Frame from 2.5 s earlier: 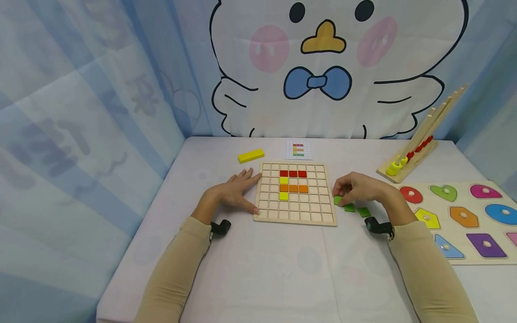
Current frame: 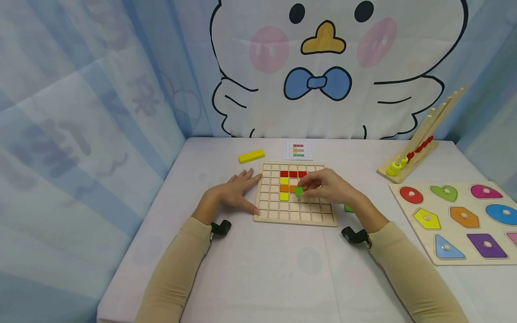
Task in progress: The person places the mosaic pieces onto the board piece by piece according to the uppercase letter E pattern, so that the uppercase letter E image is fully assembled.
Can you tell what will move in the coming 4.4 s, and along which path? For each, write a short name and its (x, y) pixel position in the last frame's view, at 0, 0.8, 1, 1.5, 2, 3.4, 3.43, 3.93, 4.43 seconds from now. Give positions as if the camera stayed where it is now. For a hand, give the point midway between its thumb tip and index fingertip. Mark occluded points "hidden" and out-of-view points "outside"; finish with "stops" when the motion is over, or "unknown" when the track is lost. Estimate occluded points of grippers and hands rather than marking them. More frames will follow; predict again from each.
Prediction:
green square tile: (299, 190) (283, 201) stops
right hand: (301, 192) (287, 202) (287, 204) (287, 206) (287, 207) (313, 180) (315, 180) (331, 181) (340, 194)

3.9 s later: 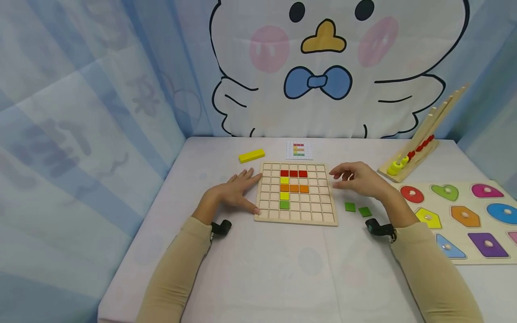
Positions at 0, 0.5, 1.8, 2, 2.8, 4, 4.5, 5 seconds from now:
green square tile: (350, 206) (350, 206) (345, 199) (343, 198) (327, 189) (300, 196) (297, 203) (295, 205)
right hand: (331, 180) (340, 193) (344, 199) (343, 196) (326, 186) (303, 197) (300, 204) (299, 207)

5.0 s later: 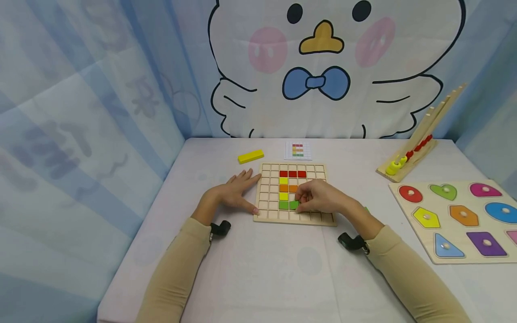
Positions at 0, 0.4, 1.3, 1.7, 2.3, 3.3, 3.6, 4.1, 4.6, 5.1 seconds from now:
green square tile: (366, 209) (366, 209) (366, 209) (366, 209) (366, 209) (363, 211) (362, 211) (360, 210) (354, 199) (346, 192)
right hand: (298, 207) (297, 207) (309, 189) (319, 186) (342, 187) (361, 209) (360, 210) (358, 210) (352, 196) (344, 187)

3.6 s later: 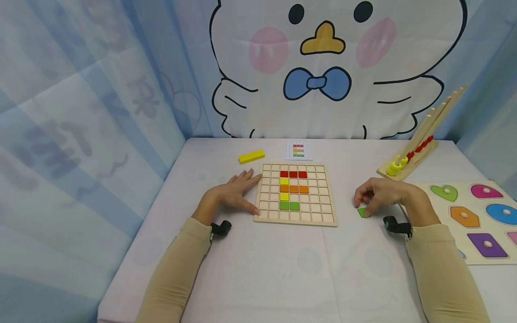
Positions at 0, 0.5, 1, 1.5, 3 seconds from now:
green square tile: (363, 212) (361, 211) (355, 199) (347, 192) hidden
right hand: (361, 211) (359, 210) (352, 197) (345, 187) unknown

